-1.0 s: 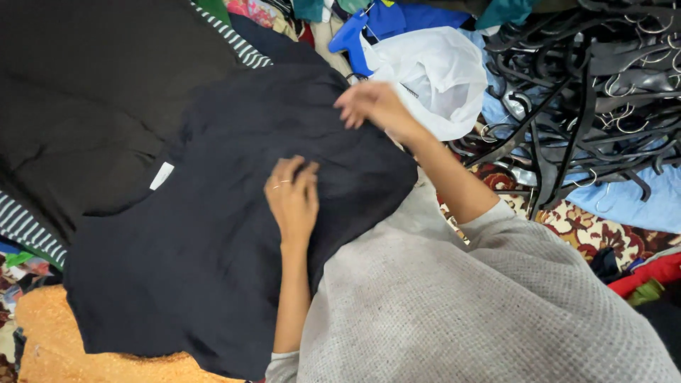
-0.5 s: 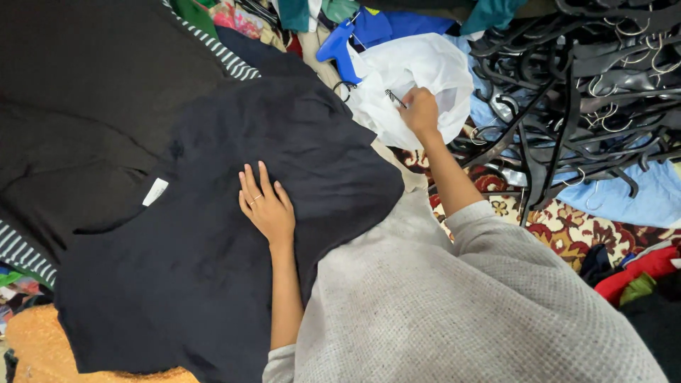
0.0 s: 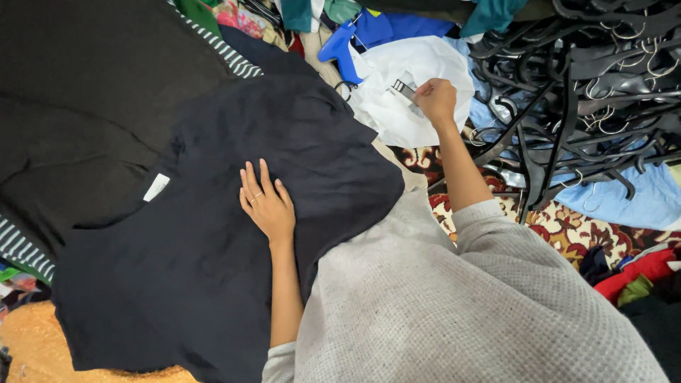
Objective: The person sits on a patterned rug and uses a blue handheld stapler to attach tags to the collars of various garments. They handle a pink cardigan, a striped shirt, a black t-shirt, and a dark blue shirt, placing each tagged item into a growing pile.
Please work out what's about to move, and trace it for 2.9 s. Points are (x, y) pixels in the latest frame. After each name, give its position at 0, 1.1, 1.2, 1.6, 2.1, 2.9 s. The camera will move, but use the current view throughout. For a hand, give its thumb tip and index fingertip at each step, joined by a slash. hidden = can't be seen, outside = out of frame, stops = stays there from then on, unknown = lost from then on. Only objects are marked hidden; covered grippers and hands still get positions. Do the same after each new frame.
blue tagging gun: (338, 47) (338, 47) (337, 45) (356, 29) (283, 126) (271, 152)
small black-and-white striped tag: (405, 91) (296, 175) (293, 180) (274, 178) (248, 170) (235, 191)
left hand: (276, 181)/(263, 162) (303, 177)/(303, 168) (300, 182)/(302, 173) (274, 173)/(286, 168) (228, 169)/(251, 149) (215, 181)/(230, 166)
right hand: (418, 97)/(418, 93) (335, 78)/(353, 32) (334, 78)/(350, 31) (353, 40)/(360, 18) (291, 158)/(268, 143) (259, 177)/(249, 175)

